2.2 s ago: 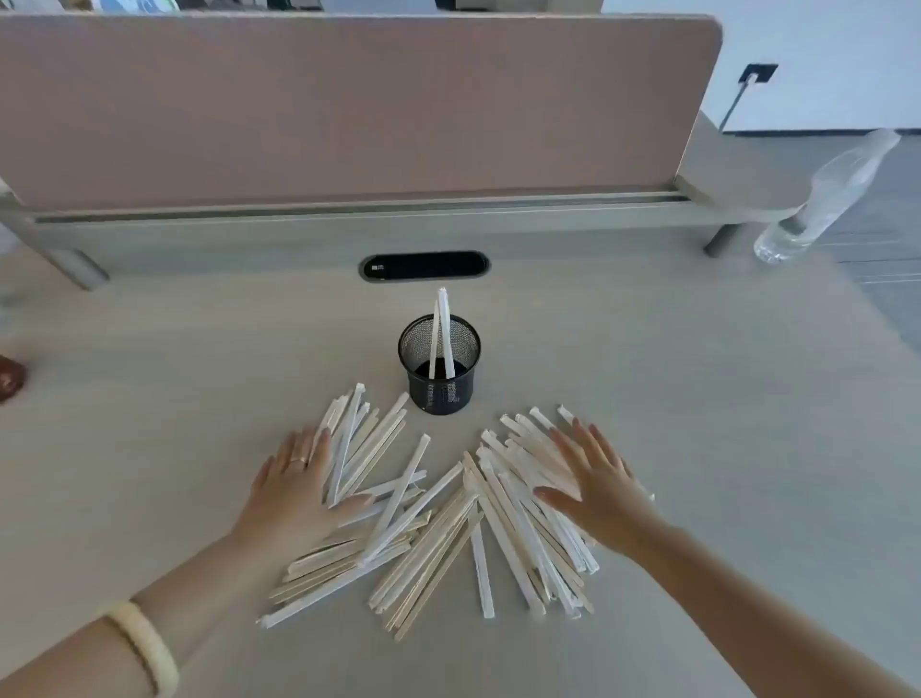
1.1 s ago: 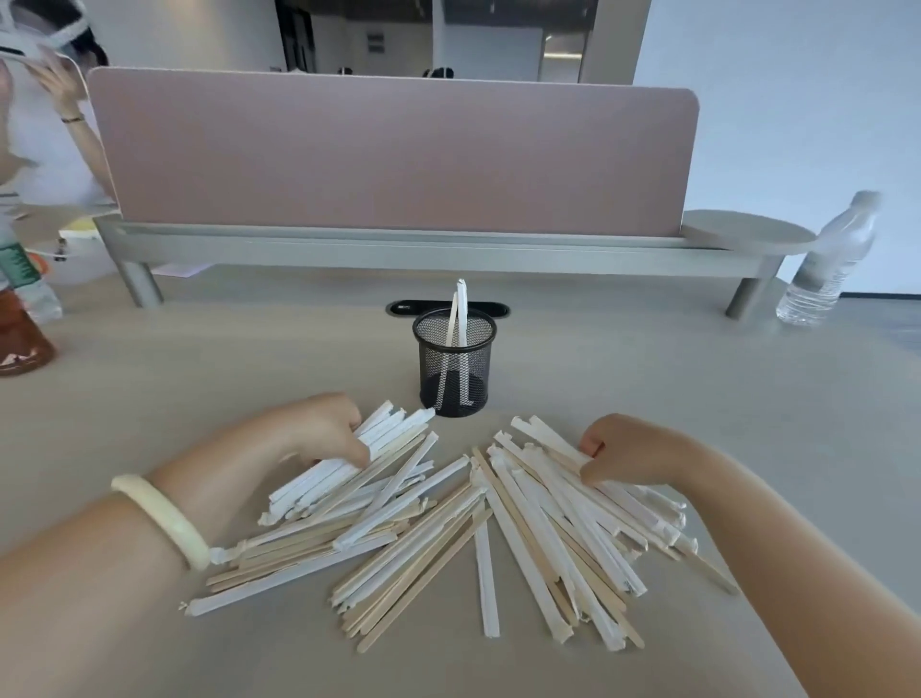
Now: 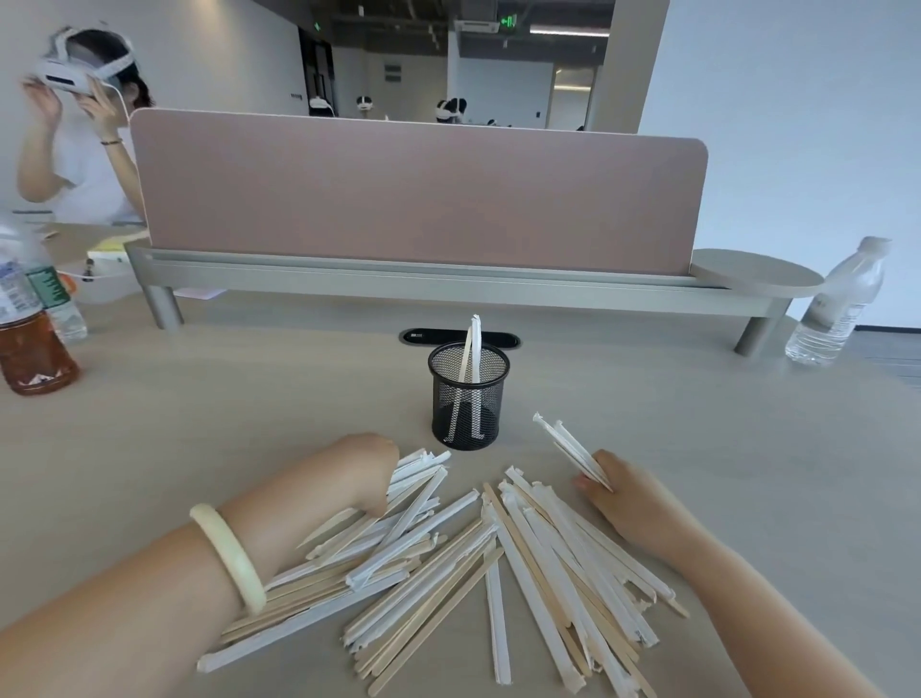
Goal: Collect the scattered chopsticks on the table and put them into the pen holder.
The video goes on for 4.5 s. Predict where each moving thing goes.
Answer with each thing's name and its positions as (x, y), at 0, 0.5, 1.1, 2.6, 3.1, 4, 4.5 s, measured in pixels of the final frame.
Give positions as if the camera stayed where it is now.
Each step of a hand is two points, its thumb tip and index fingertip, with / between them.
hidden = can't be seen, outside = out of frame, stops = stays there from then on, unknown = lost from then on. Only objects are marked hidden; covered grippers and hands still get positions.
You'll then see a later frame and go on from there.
bundle of wrapped chopsticks: (590, 465) (589, 455) (622, 388) (572, 424) (577, 431) (500, 357) (502, 361)
bundle of wrapped chopsticks: (400, 478) (388, 448) (406, 398) (374, 432) (377, 435) (368, 438) (361, 434)
left hand: (377, 497)/(375, 483) (375, 457)/(370, 459) (403, 416)/(410, 424) (422, 401)/(410, 423) (401, 394)/(403, 441) (387, 397)/(382, 441) (383, 394)/(388, 434)
right hand: (578, 474)/(598, 492) (579, 465)/(591, 486) (599, 363)/(603, 407) (535, 393)/(539, 421) (560, 399)/(552, 444) (481, 338)/(480, 361) (495, 336)/(491, 342)

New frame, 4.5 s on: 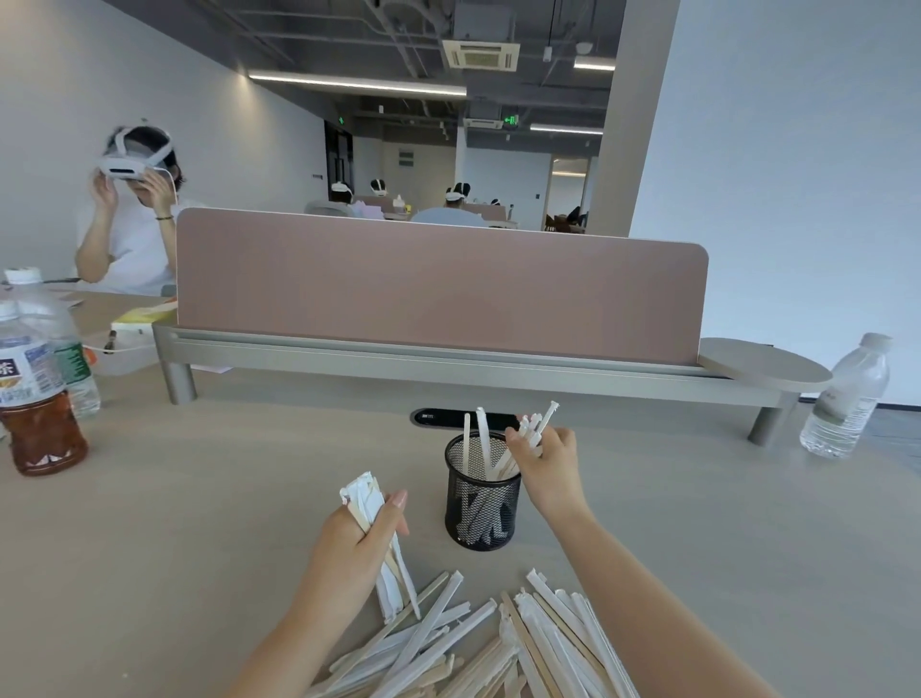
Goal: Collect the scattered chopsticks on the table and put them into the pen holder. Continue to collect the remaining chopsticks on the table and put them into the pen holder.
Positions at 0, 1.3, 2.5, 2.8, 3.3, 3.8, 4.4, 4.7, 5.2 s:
bundle of wrapped chopsticks: (377, 538) (453, 440) hidden hidden hidden hidden hidden hidden hidden
bundle of wrapped chopsticks: (583, 636) (583, 636) (615, 682) (619, 672) (613, 635) (660, 554) (623, 570) (637, 576) (630, 600)
bundle of wrapped chopsticks: (412, 639) (412, 639) (414, 617) (431, 592) (427, 559) (368, 493) (372, 540) (372, 531) (369, 562)
left hand: (402, 495)/(405, 538) (473, 421)/(469, 423) (424, 642)/(397, 628) (412, 619)/(404, 597) (423, 571)/(428, 573) (406, 473)/(403, 484) (416, 514)/(383, 561) (412, 506)/(378, 561) (396, 516)/(386, 581)
right hand: (511, 429)/(507, 433) (471, 508)/(497, 447) (581, 670)/(617, 630) (607, 666)/(625, 653) (585, 633)/(616, 641) (622, 539)/(654, 582) (577, 540)/(595, 589) (599, 522)/(627, 575) (601, 538)/(601, 597)

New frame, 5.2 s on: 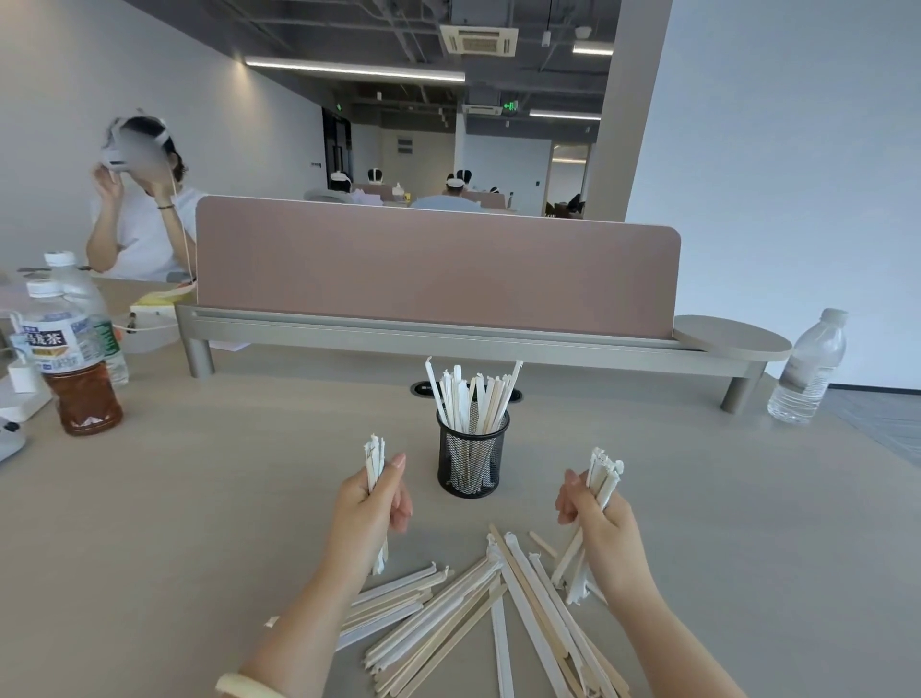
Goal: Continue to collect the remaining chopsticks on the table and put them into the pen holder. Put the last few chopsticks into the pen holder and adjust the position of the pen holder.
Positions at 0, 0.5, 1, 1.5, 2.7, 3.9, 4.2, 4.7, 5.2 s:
bundle of wrapped chopsticks: (590, 515) (572, 369) (508, 404) (503, 405) (501, 424) hidden hidden hidden hidden
bundle of wrapped chopsticks: (377, 496) (377, 496) (376, 493) (374, 492) (429, 398) (447, 412) hidden hidden hidden
bundle of wrapped chopsticks: (547, 619) (547, 619) (547, 619) (547, 619) (547, 619) (547, 619) (547, 619) (558, 628) (565, 626)
bundle of wrapped chopsticks: (386, 602) (386, 602) (386, 602) (386, 602) (386, 602) (386, 602) (386, 602) (344, 643) (368, 631)
left hand: (399, 456)/(391, 505) (392, 453)/(386, 501) (392, 451)/(384, 499) (389, 451)/(383, 498) (435, 356)/(439, 358) (435, 391)/(408, 368) (396, 476)/(381, 449) (385, 634)/(375, 566) (379, 611)/(381, 584)
right hand: (571, 472)/(569, 517) (582, 331)/(565, 362) (501, 387)/(507, 415) (494, 385)/(487, 403) (460, 472)/(483, 425) (477, 474)/(505, 419) (548, 523)/(564, 485) (514, 609)/(541, 543) (540, 602)/(558, 592)

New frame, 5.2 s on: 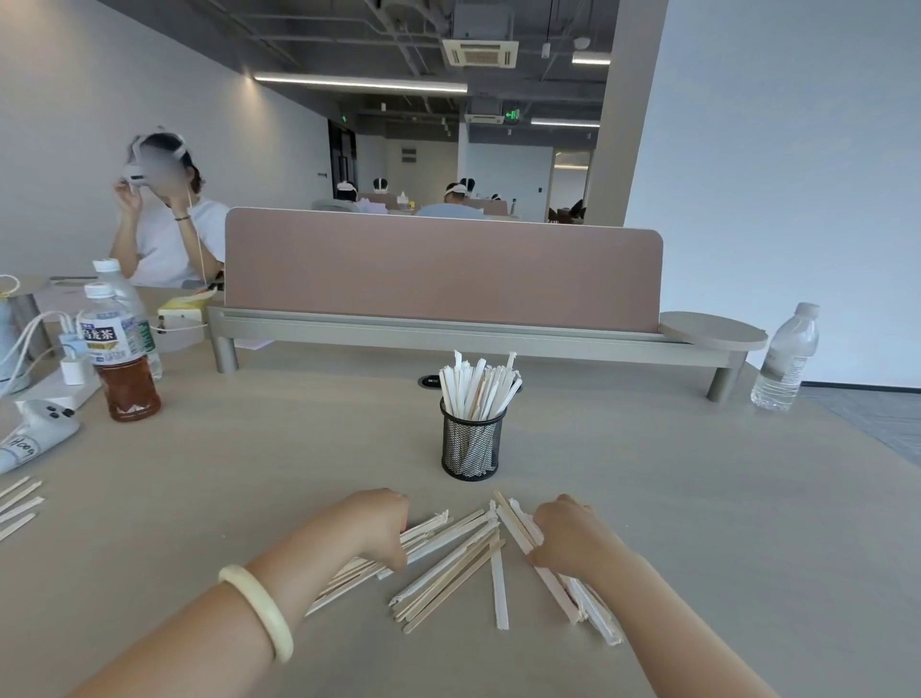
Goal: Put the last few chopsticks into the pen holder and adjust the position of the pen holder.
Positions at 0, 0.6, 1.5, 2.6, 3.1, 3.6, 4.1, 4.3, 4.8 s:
bundle of wrapped chopsticks: (551, 564) (533, 515) (575, 483) (557, 459) (553, 475) (553, 488) (558, 387) (524, 378) (512, 389)
bundle of wrapped chopsticks: (389, 553) (421, 526) (389, 468) (406, 450) (407, 467) (404, 473) stops
left hand: (394, 560)/(395, 538) (398, 533)/(402, 511) (410, 460)/(411, 465) (436, 430)/(419, 467) (435, 433)/(413, 470) (424, 441)/(421, 485) stops
right hand: (532, 554)/(547, 542) (544, 525)/(540, 515) (550, 435)/(578, 472) (528, 432)/(550, 466) (529, 431)/(537, 465) (536, 447)/(527, 481) (566, 350)/(547, 379) (533, 347)/(518, 373) (506, 375)/(508, 363)

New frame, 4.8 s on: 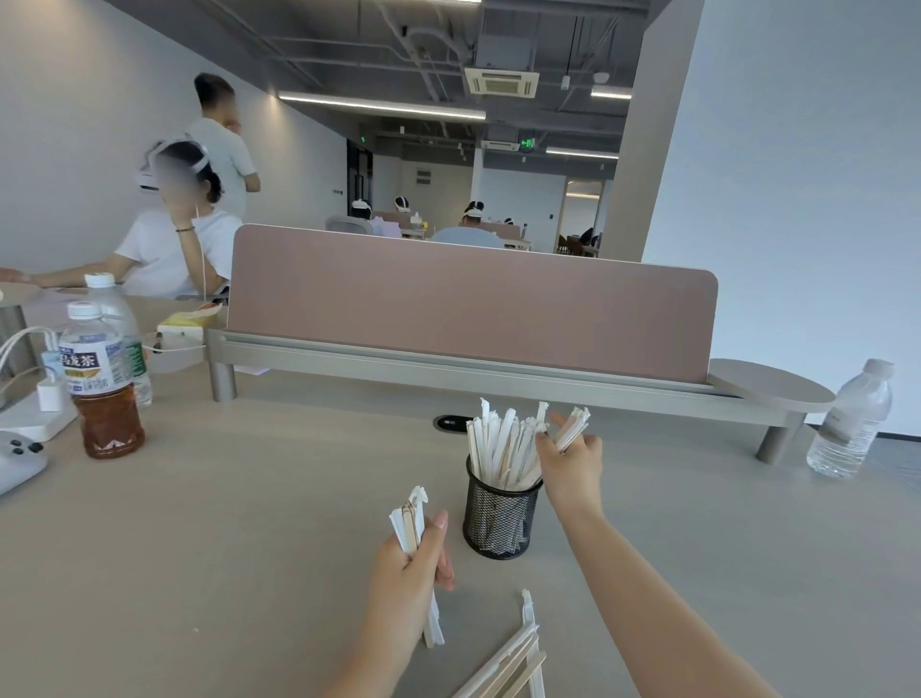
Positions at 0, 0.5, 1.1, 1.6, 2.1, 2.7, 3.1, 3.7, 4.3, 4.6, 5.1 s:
bundle of wrapped chopsticks: (550, 449) (538, 458) (532, 466) (532, 466) hidden hidden hidden hidden hidden hidden hidden
bundle of wrapped chopsticks: (419, 561) (417, 560) (417, 561) (424, 552) (467, 429) (480, 442) (487, 454) hidden hidden hidden hidden
bundle of wrapped chopsticks: (502, 666) (502, 666) (502, 666) (502, 666) (502, 666) (502, 666) (502, 666) (502, 666) (474, 652) (472, 616) (457, 588)
single white-wrapped chopstick: (532, 648) (532, 648) (532, 648) (532, 648) (532, 648) (532, 648) (532, 648) (532, 648) (532, 648) (530, 666) (576, 657)
left hand: (441, 514)/(442, 579) (440, 514)/(443, 580) (439, 514)/(438, 578) (441, 493)/(467, 529) (466, 383)/(479, 386) (508, 443)/(481, 411) (489, 422)/(486, 397) (485, 486)/(457, 431) (468, 684)/(458, 667) (439, 661)/(450, 613) (413, 615)/(427, 599)
right hand: (544, 433)/(545, 416) (539, 410)/(595, 378) (535, 451)/(565, 415) (489, 541)/(506, 483) (490, 539)/(511, 478) (489, 541)/(510, 480) (489, 544)/(512, 485) (527, 516)/(556, 480) (549, 652)/(567, 641) (540, 666)/(554, 624) (587, 655)/(585, 667)

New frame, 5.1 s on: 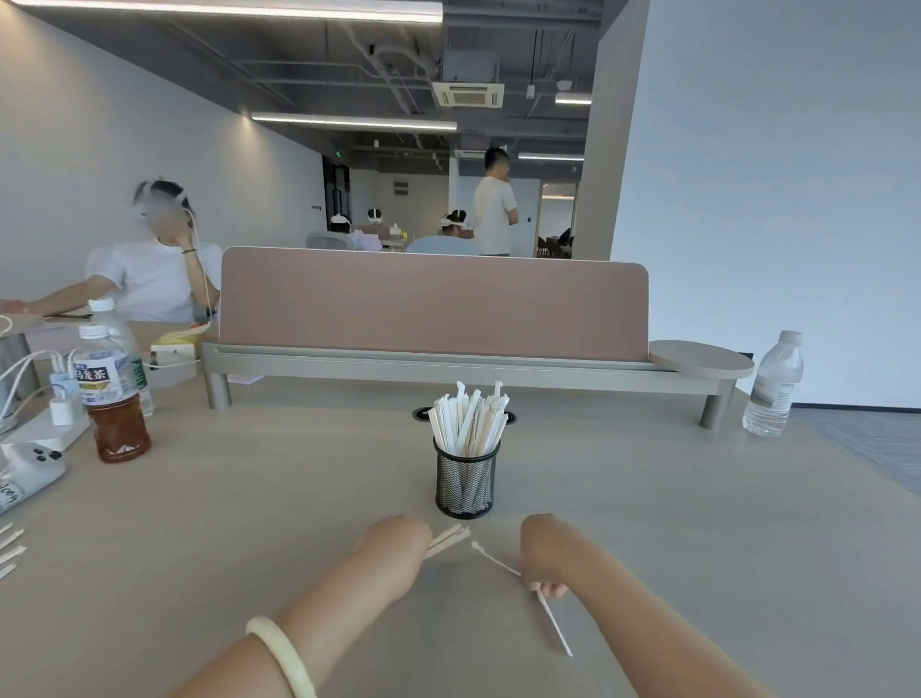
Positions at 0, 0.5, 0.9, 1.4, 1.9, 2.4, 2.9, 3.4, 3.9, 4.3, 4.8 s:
black mesh pen holder: (465, 479) (465, 479) (465, 479) (465, 479) (465, 479) (465, 479) (465, 479) (468, 487) (478, 511) (557, 509) (639, 463)
bundle of wrapped chopsticks: (435, 544) (425, 387) (458, 418) (458, 426) hidden hidden hidden hidden hidden hidden hidden
single white-wrapped chopstick: (534, 589) (540, 541) (539, 537) (552, 530) (511, 397) (478, 429) (479, 431) hidden hidden hidden hidden
left hand: (394, 558)/(407, 548) (437, 387)/(433, 376) (464, 436)/(464, 415) (469, 430)/(464, 401) (436, 464)/(416, 432) (440, 486)/(416, 445) (456, 493)/(421, 445) (462, 494)/(453, 454) (474, 520)/(466, 476) (557, 520)/(544, 478) (641, 475)/(632, 434)
right hand: (537, 579)/(534, 587) (532, 537)/(527, 530) (541, 514)/(534, 520) (555, 516)/(545, 511) (516, 384)/(515, 399) (474, 421)/(483, 438) (505, 421)/(525, 412) (477, 488)/(481, 454) (479, 538)/(492, 479) (562, 535)/(573, 480) (644, 492)/(652, 452)

